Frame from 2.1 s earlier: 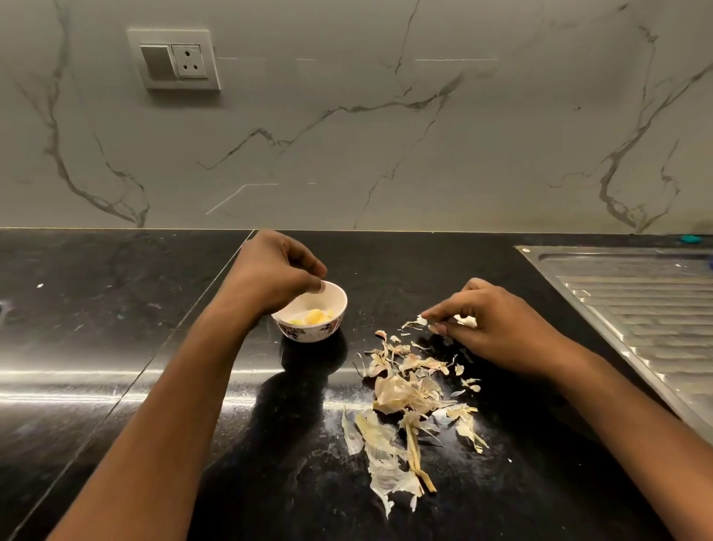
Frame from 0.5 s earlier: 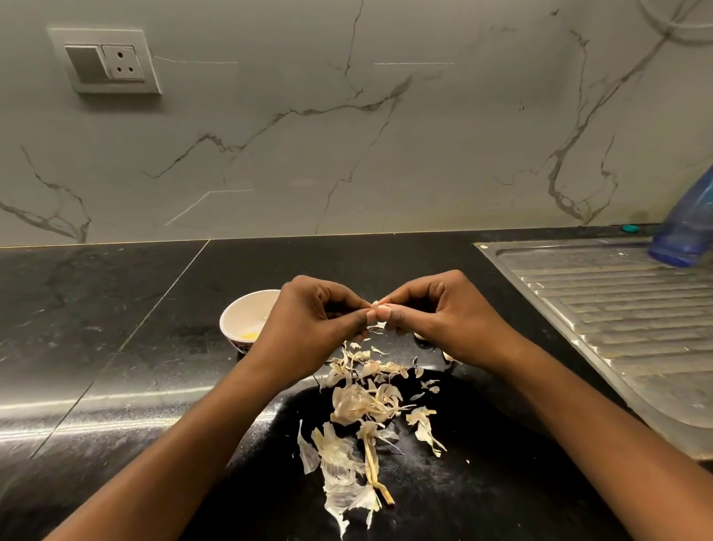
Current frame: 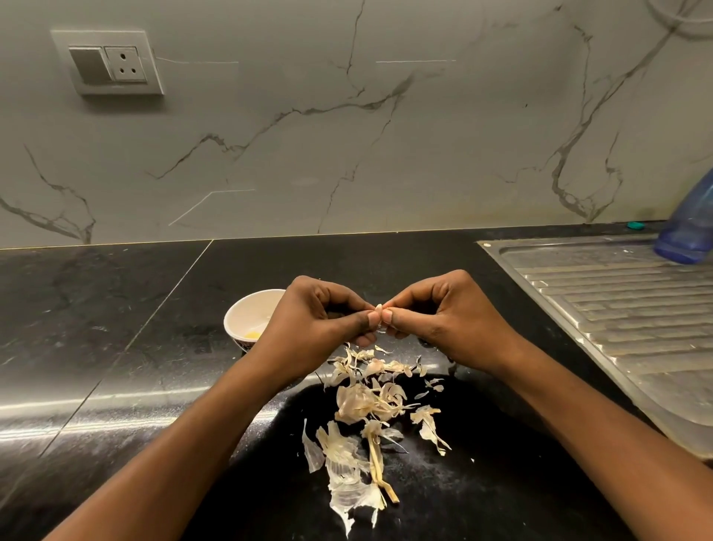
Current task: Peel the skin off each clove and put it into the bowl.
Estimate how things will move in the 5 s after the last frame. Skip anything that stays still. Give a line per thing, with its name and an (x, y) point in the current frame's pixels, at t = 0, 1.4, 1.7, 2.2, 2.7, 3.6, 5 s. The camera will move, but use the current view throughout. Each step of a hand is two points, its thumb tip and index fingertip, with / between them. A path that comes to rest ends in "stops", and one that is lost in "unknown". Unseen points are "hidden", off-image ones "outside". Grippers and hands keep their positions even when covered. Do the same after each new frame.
small slender garlic clove: (379, 309) (377, 302) (377, 300) (378, 297) (375, 303) (381, 312) (370, 290)
left hand: (371, 320)/(374, 314) (375, 316)/(377, 305) (371, 313)/(377, 303) (375, 310)/(377, 301) (368, 309)/(374, 315) (369, 316)/(378, 310) (360, 298)/(367, 286)
right hand: (387, 316)/(384, 313) (389, 306)/(388, 305) (390, 303)/(387, 304) (388, 301)/(386, 302) (396, 294)/(396, 300) (393, 315)/(389, 311) (404, 300)/(399, 308)

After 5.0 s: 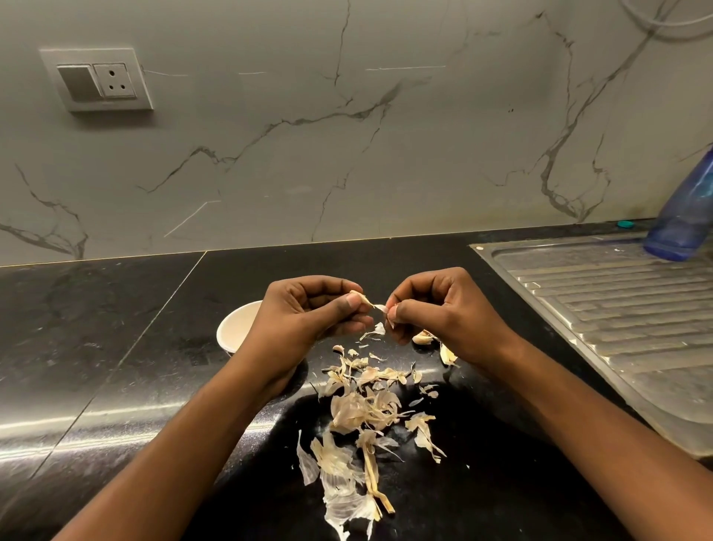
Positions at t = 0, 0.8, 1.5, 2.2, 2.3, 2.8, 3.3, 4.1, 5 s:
small slender garlic clove: (361, 298) (371, 308) (376, 317) (372, 306) (371, 305) (374, 309) (374, 308) (375, 316) (372, 296)
left hand: (352, 306)/(358, 295) (363, 315)/(365, 300) (363, 321)/(372, 326) (357, 320)/(372, 316) (357, 319)/(371, 312) (365, 323)/(371, 314) (361, 315)/(373, 312) (365, 322)/(368, 312) (360, 306)/(359, 287)
right hand: (395, 307)/(391, 315) (383, 314)/(382, 314) (385, 320)/(388, 327) (389, 301)/(386, 303) (389, 303)/(384, 302) (384, 311)/(380, 307) (386, 308)/(383, 307) (387, 316)/(383, 320) (388, 291)/(377, 297)

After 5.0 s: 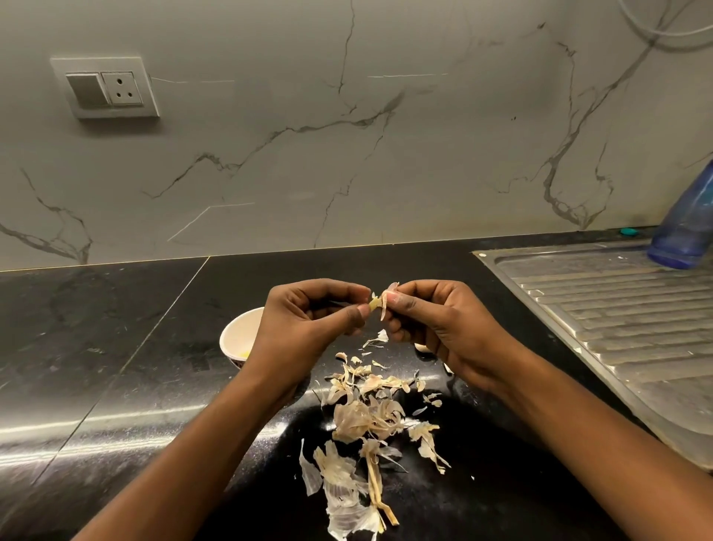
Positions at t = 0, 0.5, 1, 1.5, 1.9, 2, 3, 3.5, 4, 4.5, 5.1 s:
small slender garlic clove: (375, 303) (373, 304) (372, 308) (357, 303) (350, 302) hidden hidden hidden hidden hidden hidden
small pinkish garlic clove: hidden hidden hidden hidden hidden hidden hidden hidden (370, 340) (375, 321) (370, 309)
papery piece of garlic skin: (388, 297) (389, 298) (386, 303) (385, 318) (388, 335) (382, 343) hidden hidden hidden hidden hidden
left hand: (363, 314)/(363, 294) (348, 301)/(349, 288) (362, 323)/(363, 304) (355, 322)/(353, 300) (348, 312)/(347, 301) (333, 303)/(330, 298) (344, 331)/(361, 322) (331, 352)/(358, 340) (368, 340)/(370, 321) (373, 323)/(367, 308) (363, 314)/(368, 308)
right hand: (392, 299)/(381, 305) (397, 294)/(384, 301) (395, 301)/(381, 305) (394, 315)/(391, 306) (406, 330)/(382, 325) (391, 333)/(377, 328) (385, 332)/(385, 340) (416, 299)/(414, 302) (386, 338)/(383, 336) (385, 325)/(384, 323) (385, 320)/(377, 308)

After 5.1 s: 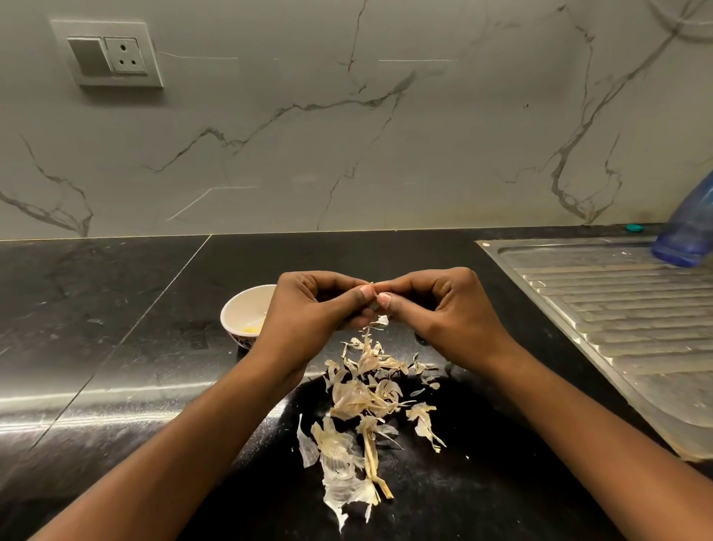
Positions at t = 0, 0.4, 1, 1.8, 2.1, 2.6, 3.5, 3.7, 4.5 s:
left hand: (365, 295)/(370, 290) (366, 298)/(372, 292) (371, 305)/(373, 297) (372, 308)/(375, 299) (367, 300)/(372, 290) stops
right hand: (387, 301)/(380, 289) (383, 307)/(378, 299) (383, 306)/(379, 302) (385, 299)/(385, 304) (391, 293)/(386, 287) (390, 295)/(387, 292) (389, 302)/(384, 300) stops

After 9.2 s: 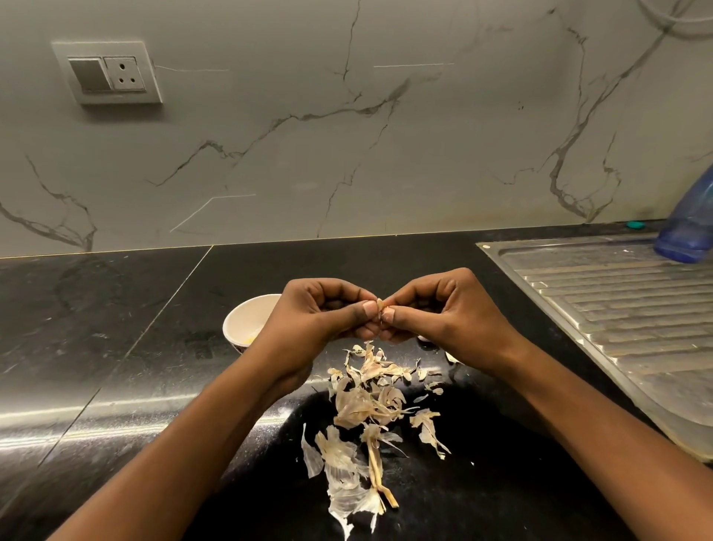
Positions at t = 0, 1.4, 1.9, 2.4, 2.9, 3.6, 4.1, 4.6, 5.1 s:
small pinkish garlic clove: (380, 306) (383, 326) (384, 324) (381, 318) (380, 317) (378, 311) (381, 312) stops
left hand: (369, 313)/(374, 305) (372, 333)/(376, 318) (375, 333)/(379, 318) (365, 329)/(378, 315) (369, 328)/(376, 312) (362, 317)/(365, 302) (371, 323)/(376, 310) stops
right hand: (391, 314)/(385, 308) (392, 324)/(381, 326) (391, 322)/(380, 325) (391, 318)/(381, 318) (390, 317)/(383, 318) (392, 319)/(381, 305) (390, 318)/(383, 307) (389, 321)/(382, 318) (391, 318)/(386, 320)

